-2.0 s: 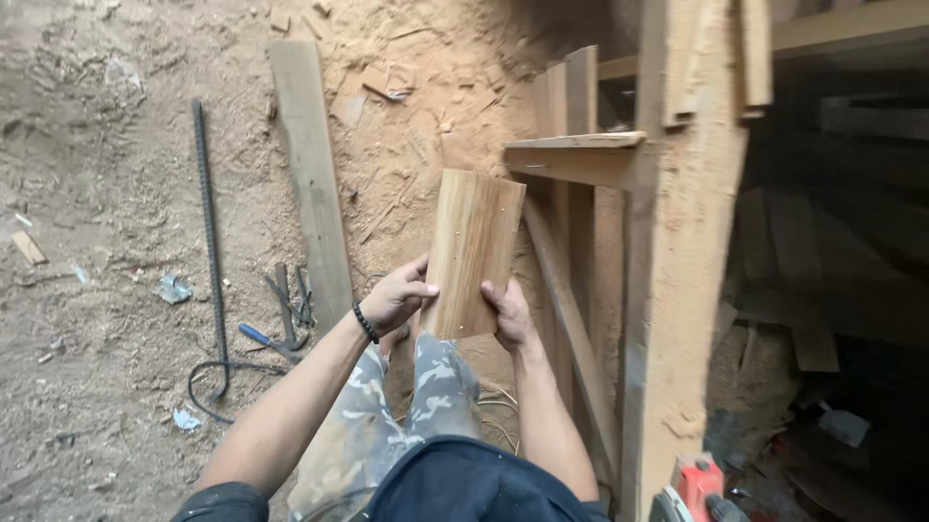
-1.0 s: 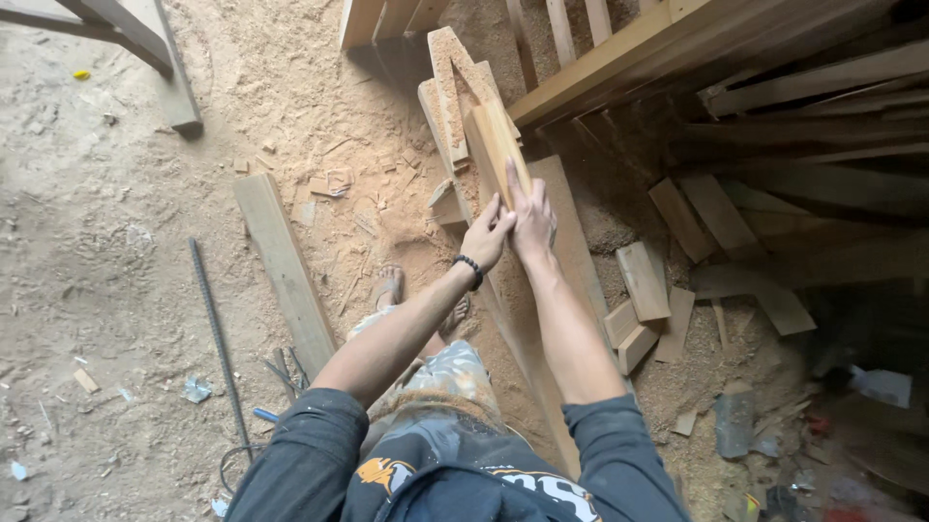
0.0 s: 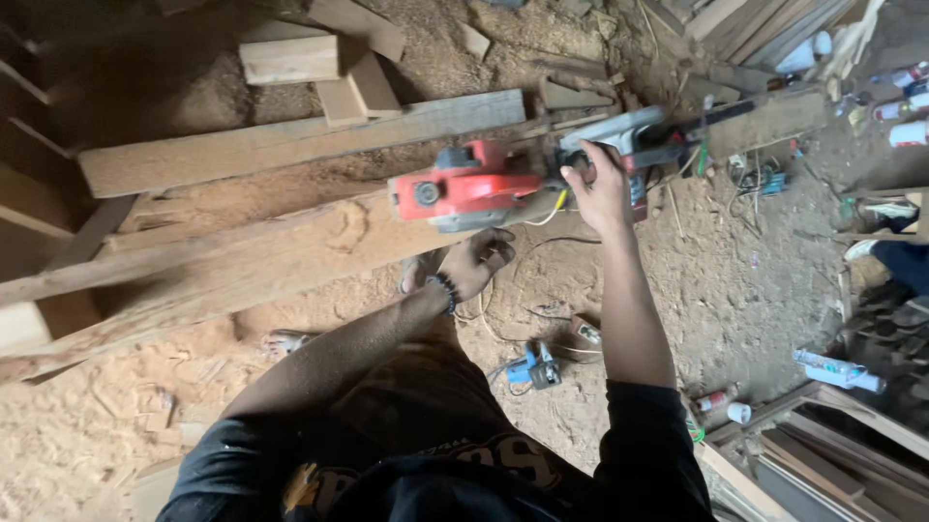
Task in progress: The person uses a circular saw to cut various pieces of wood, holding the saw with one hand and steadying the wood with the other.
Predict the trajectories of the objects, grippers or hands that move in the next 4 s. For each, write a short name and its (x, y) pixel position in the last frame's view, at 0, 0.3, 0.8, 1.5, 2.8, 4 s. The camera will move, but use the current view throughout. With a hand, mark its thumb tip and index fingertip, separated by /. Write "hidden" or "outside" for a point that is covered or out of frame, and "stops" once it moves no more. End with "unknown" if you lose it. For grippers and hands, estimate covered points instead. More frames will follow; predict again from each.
red and silver circular saw: (617, 152) (616, 158) (641, 145) (450, 259) (152, 327) (43, 375)
left hand: (512, 256)/(511, 238) (574, 222)/(575, 205) (593, 217)/(585, 205) (348, 285)/(354, 267) (11, 333)/(66, 334) outside
right hand: (563, 169)/(580, 140) (636, 161)/(640, 163) (645, 158)/(672, 175) (494, 318)/(489, 276) (160, 380)/(183, 349) (27, 447)/(76, 397)

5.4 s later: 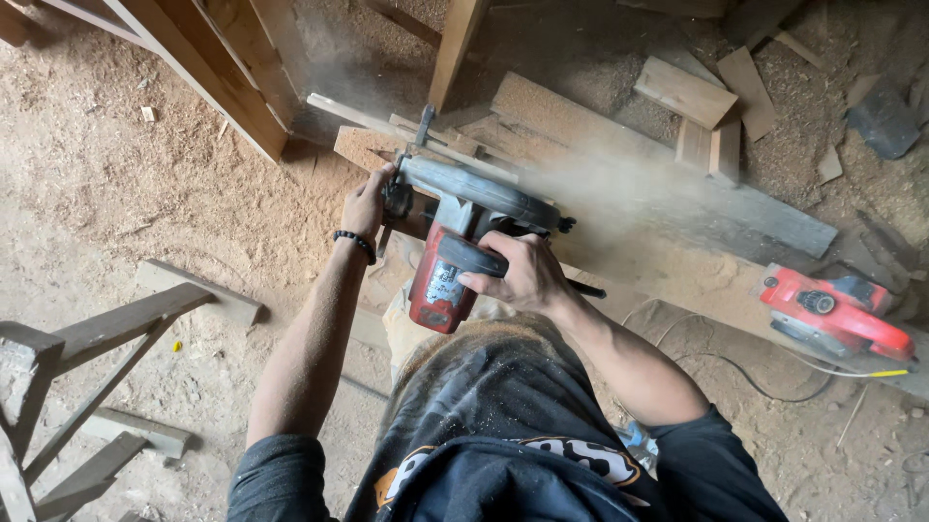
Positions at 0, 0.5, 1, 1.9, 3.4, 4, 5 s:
red and silver circular saw: (464, 225) (432, 207) (543, 271) (714, 345) (668, 308) (630, 284) (573, 264)
left hand: (407, 158)/(402, 176) (366, 148)/(358, 169) (462, 198)/(457, 187) (513, 234)/(534, 185) (440, 205)/(428, 191) (568, 226)/(552, 236) (519, 205)/(506, 219)
right hand: (463, 279)/(481, 259) (418, 262)/(436, 244) (550, 357)/(562, 320) (708, 396)/(720, 381) (668, 371)/(681, 350) (648, 340)/(655, 317) (590, 323)/(602, 304)

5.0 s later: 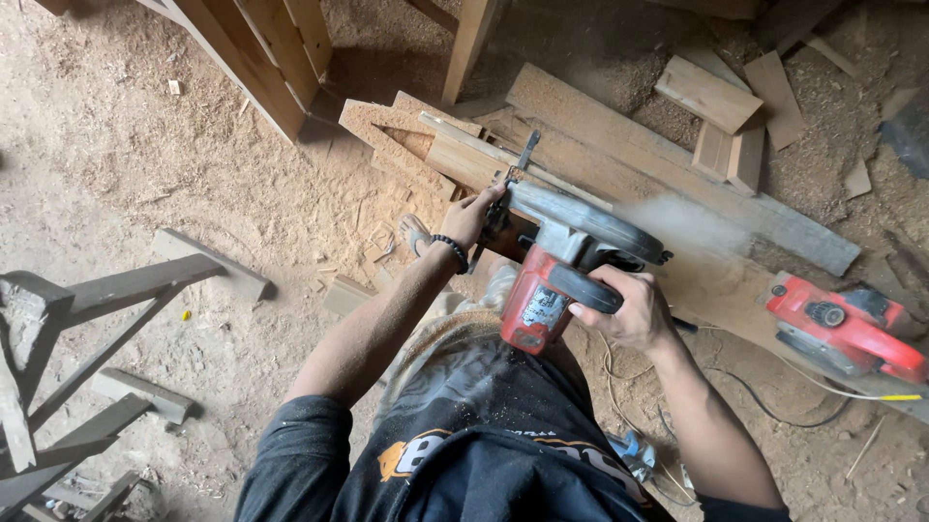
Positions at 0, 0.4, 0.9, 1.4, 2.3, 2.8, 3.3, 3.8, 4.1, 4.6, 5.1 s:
short light wooden board: (464, 162) (464, 162) hidden hidden hidden (520, 175) (652, 201) (652, 201) (652, 201) (575, 204) (570, 209)
red and silver circular saw: (563, 249) (534, 237) (500, 216) (467, 203) (490, 217) (667, 318) (744, 353) (747, 366) (777, 363) (739, 346) (734, 354)
sawn wooden offcut slab: hidden hidden hidden hidden hidden (500, 163) (553, 132) outside (737, 124) stops
left hand: (512, 186)/(501, 202) (491, 173)/(481, 188) (451, 151)/(443, 172) (417, 134)/(408, 160) (425, 142)/(423, 148) (541, 180)/(537, 151) (541, 141)/(518, 124) outside (643, 196)/(647, 160) (559, 216)/(565, 184) (543, 247)/(583, 194)
right hand: (573, 309)/(589, 292) (540, 294)/(558, 277) (497, 275)/(515, 255) (457, 256)/(479, 240) (491, 294)/(504, 265) (645, 376)/(667, 367) (723, 390)/(741, 384) (731, 405)/(754, 385) (762, 392)/(773, 392) (724, 386)/(738, 382) (719, 389)/(736, 394)

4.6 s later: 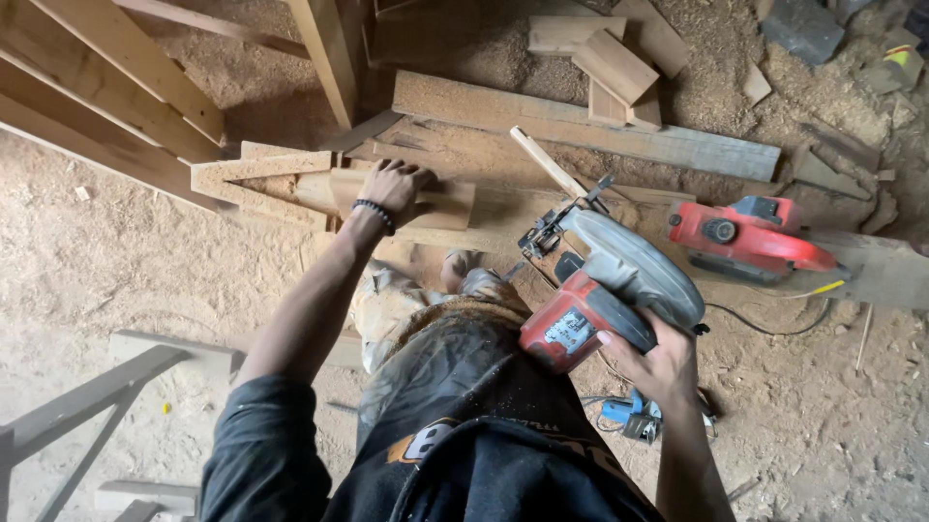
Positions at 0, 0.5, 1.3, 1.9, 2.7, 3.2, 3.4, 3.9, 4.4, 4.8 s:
short light wooden board: (406, 200) (410, 206) (329, 193) (297, 193) (297, 193) (297, 193) (297, 193) (297, 193) (297, 193) (361, 191)
red and silver circular saw: (610, 290) (612, 298) (506, 275) (441, 254) (426, 257) (353, 248) (311, 240) (201, 236) (461, 276) (558, 293)
left hand: (435, 211)/(431, 179) (429, 246)/(448, 184) (322, 207)/(326, 160) (375, 211)/(371, 205) (360, 212)/(356, 205) (284, 200)/(288, 194) (239, 196)/(246, 190) (88, 188)/(97, 177) (388, 234)/(403, 199) (395, 201)/(399, 180)
right hand: (604, 334)/(621, 325) (605, 338)/(625, 338) (516, 334)/(529, 311) (449, 315)/(460, 286) (436, 312)/(453, 288) (356, 306)/(380, 280) (304, 298)/(330, 272) (187, 297)/(203, 275) (443, 345)/(461, 323) (547, 353)/(566, 343)

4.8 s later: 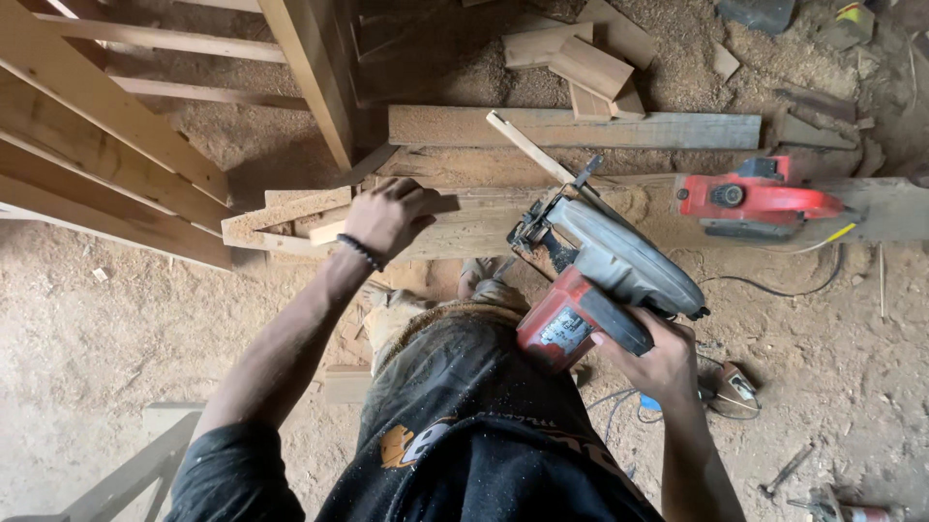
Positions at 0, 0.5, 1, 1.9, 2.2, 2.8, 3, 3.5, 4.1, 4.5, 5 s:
short light wooden board: (385, 219) (411, 216) (349, 222) stops
red and silver circular saw: (598, 276) (575, 281) (497, 273) (478, 261) (473, 264) (449, 268) (425, 266) (337, 269) (267, 294) (476, 319) (772, 429)
left hand: (420, 221)/(422, 201) (348, 239)/(342, 214) (277, 245)/(250, 208) (401, 232)/(394, 230) (395, 234)/(388, 231) (371, 239)/(365, 234) (350, 237)/(347, 233) (257, 241)/(258, 234) (151, 274)/(153, 252) (419, 283)/(403, 243) (778, 376)/(763, 324)
right hand: (598, 334)/(614, 321) (576, 329)/(594, 319) (506, 329)/(515, 306) (495, 315)/(502, 286) (491, 313)/(502, 285) (461, 319)/(475, 292) (434, 323)/(449, 295) (333, 326)/(351, 298) (282, 375)/(293, 335) (486, 407)/(498, 370) (740, 497)/(761, 479)

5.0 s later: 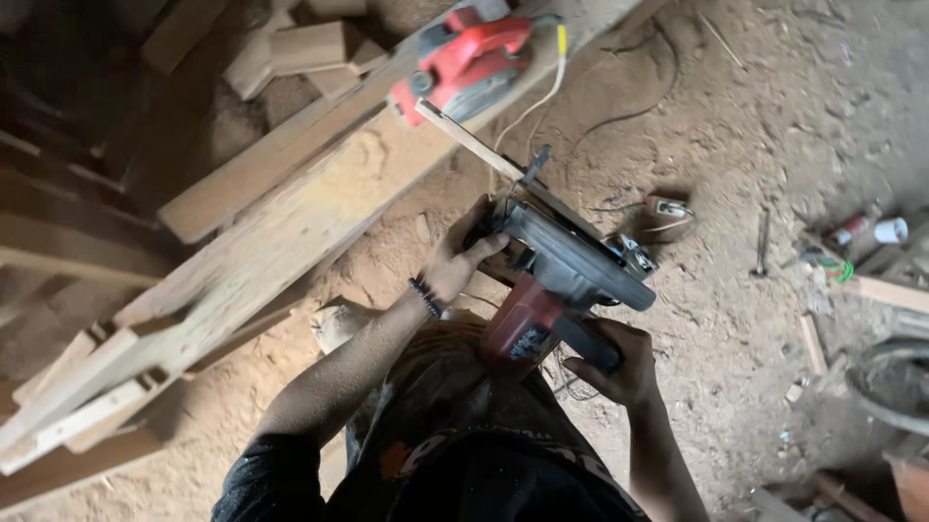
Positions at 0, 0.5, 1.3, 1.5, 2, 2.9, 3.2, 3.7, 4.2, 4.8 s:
red and silver circular saw: (559, 278) (635, 215) outside outside outside outside outside stops
left hand: (506, 235)/(486, 193) (622, 141)/(604, 123) outside outside (625, 0)/(583, 17) (624, 27)/(596, 45) (591, 81)/(564, 92) (525, 263)/(509, 271) (416, 289)/(411, 295) (139, 347)/(147, 386)
right hand: (565, 362)/(579, 330) (655, 265)/(657, 257) outside outside outside outside (566, 41)/(533, 14) (443, 100)/(429, 69) (421, 236)/(371, 236) (303, 230)/(276, 198)

